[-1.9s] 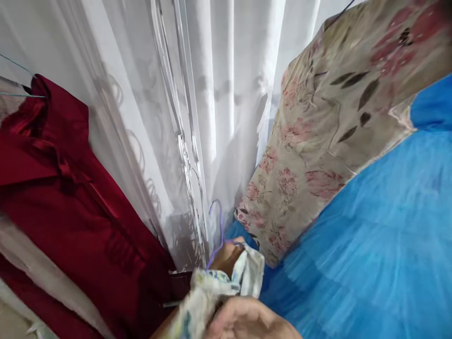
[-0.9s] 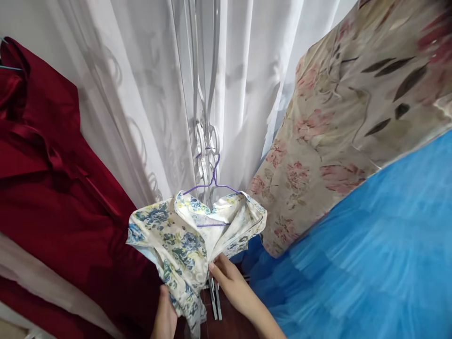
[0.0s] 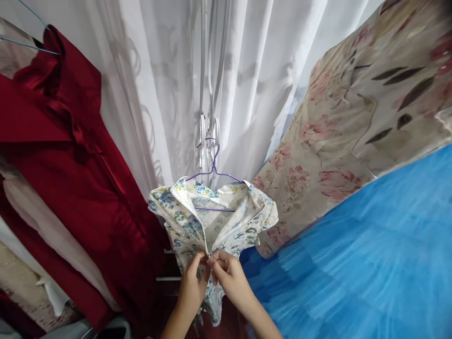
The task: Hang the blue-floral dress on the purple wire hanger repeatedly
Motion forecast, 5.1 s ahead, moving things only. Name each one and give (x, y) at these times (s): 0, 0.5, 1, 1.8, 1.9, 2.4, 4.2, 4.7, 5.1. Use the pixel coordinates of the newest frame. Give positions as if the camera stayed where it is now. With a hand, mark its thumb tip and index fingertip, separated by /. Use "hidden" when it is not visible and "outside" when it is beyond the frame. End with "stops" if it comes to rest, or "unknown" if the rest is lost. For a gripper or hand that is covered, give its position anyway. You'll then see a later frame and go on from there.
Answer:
white dress with blue floral print: (208, 243) (214, 237) (204, 226) (219, 257) (222, 272) (258, 275) hidden (195, 263) (197, 247)
purple wire hanger: (214, 184) (214, 184) (214, 184) (214, 184) (214, 184) (214, 184) hidden hidden (199, 182)
left hand: (208, 267)/(208, 261) (217, 266)/(221, 265) (204, 182)/(207, 184) (180, 236)/(185, 234) (209, 244)/(213, 246) (230, 282)/(231, 274) unknown
right hand: (209, 260)/(211, 269) (222, 190)/(221, 196) (215, 200)/(218, 207) (232, 258)/(235, 264) (229, 277)/(228, 268) (276, 217)/(270, 215) (244, 304)/(223, 299) outside/(218, 328) (210, 264)/(207, 261)

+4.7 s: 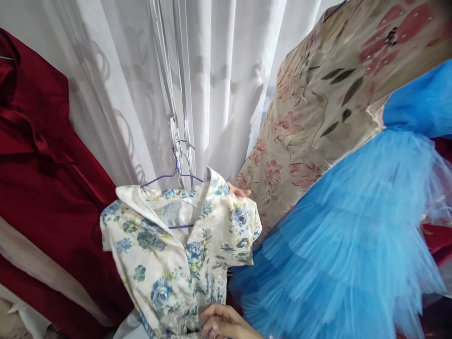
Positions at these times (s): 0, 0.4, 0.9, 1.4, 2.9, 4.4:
white dress with blue floral print: (180, 264) (180, 248) (168, 236) (182, 228) (197, 228) (190, 238)
right hand: (212, 332)/(204, 323) (192, 262)/(191, 260) (181, 234)/(181, 246) (183, 222)/(180, 232) (189, 233)/(188, 249) (212, 192)/(202, 185)

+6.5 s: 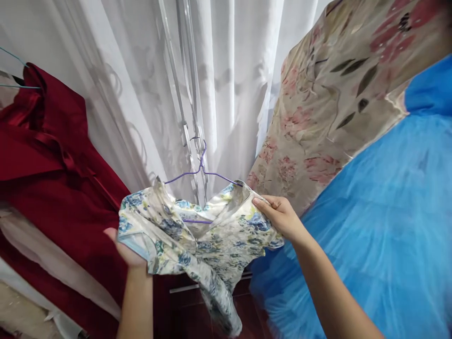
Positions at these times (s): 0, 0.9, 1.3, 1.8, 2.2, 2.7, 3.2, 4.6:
white dress with blue floral print: (205, 245) (189, 241) (195, 250) (205, 238) (203, 227) (203, 223) (211, 230) (209, 242)
right hand: (257, 202)/(256, 212) (199, 225)/(201, 231) (204, 228)/(206, 235) (205, 223)/(206, 227) (204, 217)/(207, 220) (203, 236)/(206, 246) (213, 185)/(212, 192) (213, 231)/(217, 241)

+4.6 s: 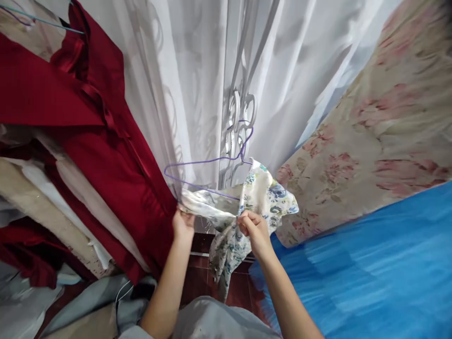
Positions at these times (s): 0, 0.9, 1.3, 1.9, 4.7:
white dress with blue floral print: (233, 226) (265, 270) (269, 238) (232, 218) (222, 233)
left hand: (186, 207)/(190, 211) (242, 250)/(239, 261) (266, 245)/(263, 235) (178, 197)/(178, 196) unknown
right hand: (240, 217)/(243, 227) (281, 239)/(270, 233) unknown

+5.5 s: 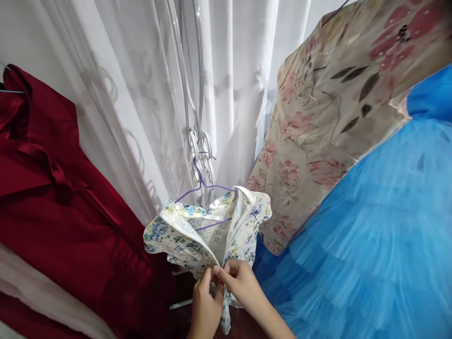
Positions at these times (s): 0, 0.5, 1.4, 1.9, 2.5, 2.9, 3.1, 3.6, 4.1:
white dress with blue floral print: (210, 250) (212, 255) (216, 248) (214, 242) (240, 278) (276, 309) (283, 288) (213, 263) (208, 252)
left hand: (220, 280)/(222, 280) (221, 284)/(226, 278) (216, 272)/(217, 270) (183, 205)/(185, 203) (198, 259)/(201, 263) (268, 287)/(264, 270) (259, 298)/(254, 280) (155, 253)/(157, 251) (151, 201)/(155, 188)
right hand: (214, 270)/(224, 283) (227, 279)/(231, 283) (214, 205)/(215, 211) (210, 220)/(215, 225) (237, 271)/(236, 264) (268, 274)/(271, 285) (282, 239)/(287, 241) (234, 197)/(233, 202) (238, 201)/(234, 204)

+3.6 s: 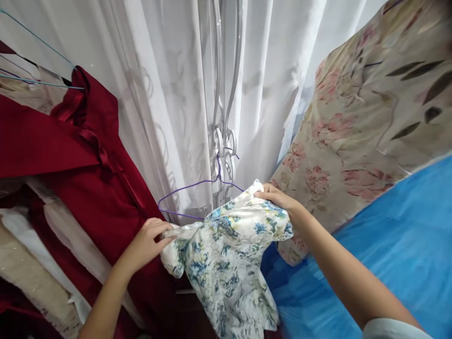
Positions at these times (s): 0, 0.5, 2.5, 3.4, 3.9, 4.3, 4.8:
white dress with blue floral print: (227, 254) (223, 244) (223, 249) (236, 261) (244, 242) (237, 242) (225, 236)
left hand: (175, 236)/(176, 235) (175, 189)/(179, 179) (200, 269)/(197, 262) (225, 281)/(217, 271) (243, 273)/(246, 278) (226, 214)/(226, 199) (159, 196)/(163, 200)
right hand: (254, 196)/(252, 201) (258, 200)/(253, 203) (307, 215)/(308, 215) (238, 278)/(243, 285) (246, 202)/(248, 213) (240, 202)/(242, 210) (219, 237)/(226, 243)

